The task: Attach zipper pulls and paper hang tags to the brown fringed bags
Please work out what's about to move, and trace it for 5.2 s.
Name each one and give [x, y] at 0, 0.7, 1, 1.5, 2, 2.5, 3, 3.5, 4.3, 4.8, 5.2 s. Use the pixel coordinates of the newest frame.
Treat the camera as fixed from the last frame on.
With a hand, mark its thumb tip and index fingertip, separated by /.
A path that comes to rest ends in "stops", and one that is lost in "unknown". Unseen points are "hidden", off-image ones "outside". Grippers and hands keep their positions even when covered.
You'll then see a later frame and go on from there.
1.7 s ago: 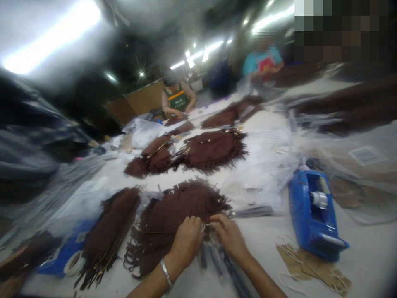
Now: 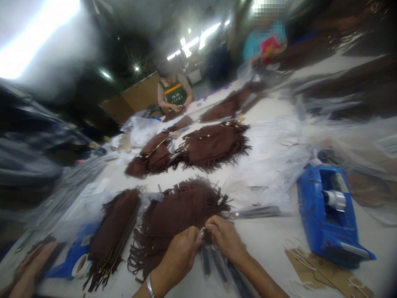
brown fringed bag: [179, 223] [178, 223] [178, 223] [170, 226] [167, 227] [166, 229] [165, 232] [163, 232] [152, 238] [163, 233] [166, 231]
brown paper hang tag with string: hidden [240, 247] [241, 247] hidden hidden hidden hidden [217, 233] [193, 226] [180, 222] [180, 226]
left hand: [197, 240]/[199, 244] [198, 231]/[201, 229] [200, 227]/[202, 233] [187, 220]/[190, 224] [203, 234]/[199, 225] [203, 227]/[201, 228] [198, 235]/[204, 234] [202, 238]/[209, 224] [196, 245]/[201, 232] [178, 217]/[180, 215] [168, 227]/[172, 217]
right hand: [210, 224]/[208, 231] [210, 225]/[207, 231] [210, 226]/[207, 231] [205, 227]/[201, 227] [202, 224]/[202, 227] [205, 219]/[205, 223] [215, 234]/[215, 227] [222, 237]/[222, 217] [202, 233]/[191, 219] [217, 237]/[210, 224] [200, 274]/[192, 267]

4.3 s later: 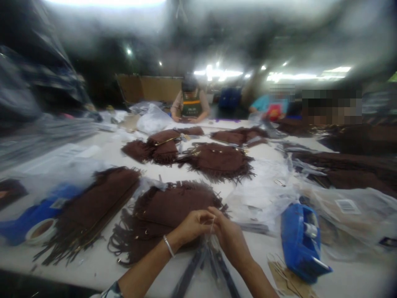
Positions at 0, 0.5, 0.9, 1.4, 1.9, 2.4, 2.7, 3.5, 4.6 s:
brown paper hang tag with string: [206, 219] [194, 212] [193, 216] [193, 216] [193, 216] [193, 216] [193, 216] [198, 214] [196, 202]
left hand: [216, 232]/[219, 224] [194, 207]/[193, 207] [180, 214]/[185, 205] [193, 231]/[192, 230] [201, 239]/[200, 237] [168, 229]/[169, 228] [173, 228]/[172, 220] [192, 232]/[200, 227] [188, 217]/[200, 214]
right hand: [217, 226]/[210, 211] [224, 234]/[219, 222] [203, 264]/[195, 255] [225, 213]/[224, 221] [206, 223]/[201, 221] [206, 222]/[201, 220] [199, 231]/[198, 222] [211, 226]/[207, 221] [198, 226]/[199, 222]

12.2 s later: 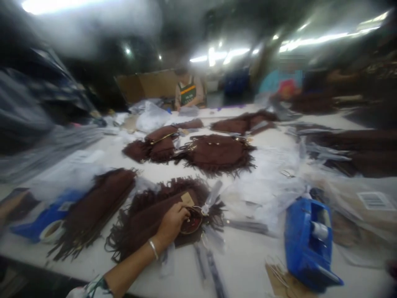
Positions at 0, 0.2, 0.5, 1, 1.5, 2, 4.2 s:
brown fringed bag: [164, 219] [166, 218] [158, 218] [157, 219] [156, 220] [159, 220] [179, 204]
flat brown insert card: hidden [275, 274] [189, 222] hidden hidden hidden hidden
left hand: [187, 216]/[191, 217] [186, 217]/[191, 217] [184, 215]/[189, 216] [184, 215]/[187, 216] [183, 216]/[186, 216] [180, 221]/[184, 221] [182, 214]/[181, 221]

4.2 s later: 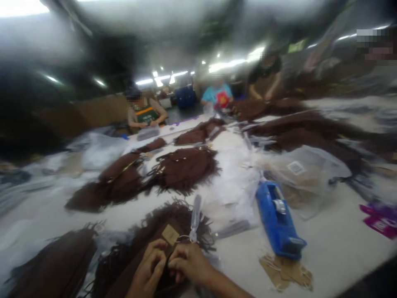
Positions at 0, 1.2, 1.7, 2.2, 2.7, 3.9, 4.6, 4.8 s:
brown fringed bag: [152, 252] [207, 198] [187, 225] [166, 252] [143, 282] [138, 293] [138, 297] [138, 297]
coiled plastic-wrapped strap with metal ring: hidden hidden [267, 179] [183, 196] [146, 282] outside stops
left hand: [158, 265]/[159, 275] [258, 188]/[262, 191] [260, 175]/[259, 178] [186, 217]/[186, 215] [148, 288]/[148, 280] [158, 287]/[163, 285] [164, 278]/[165, 287] [161, 277]/[163, 286]

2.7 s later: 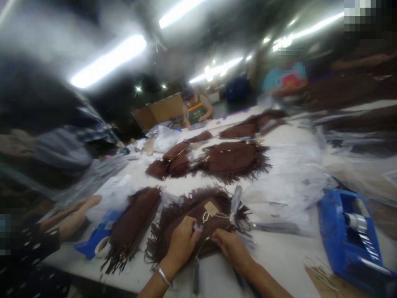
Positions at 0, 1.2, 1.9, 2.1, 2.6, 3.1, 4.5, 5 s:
brown fringed bag: [195, 225] [191, 231] stops
coiled plastic-wrapped strap with metal ring: [197, 226] [189, 232] [190, 234] [190, 233] [191, 235] stops
left hand: [198, 230]/[198, 226] [205, 234]/[208, 235] [209, 231]/[209, 237] [207, 229]/[208, 235] [214, 229]/[216, 235] [213, 236]/[218, 236] [214, 236]/[217, 241] [215, 237]/[219, 242]
right hand: [216, 237]/[215, 243] [217, 234]/[216, 236] [217, 235]/[215, 240] [217, 236]/[214, 241] [221, 233]/[221, 226] [220, 233]/[220, 235] [218, 235]/[220, 238] [218, 237]/[222, 239]

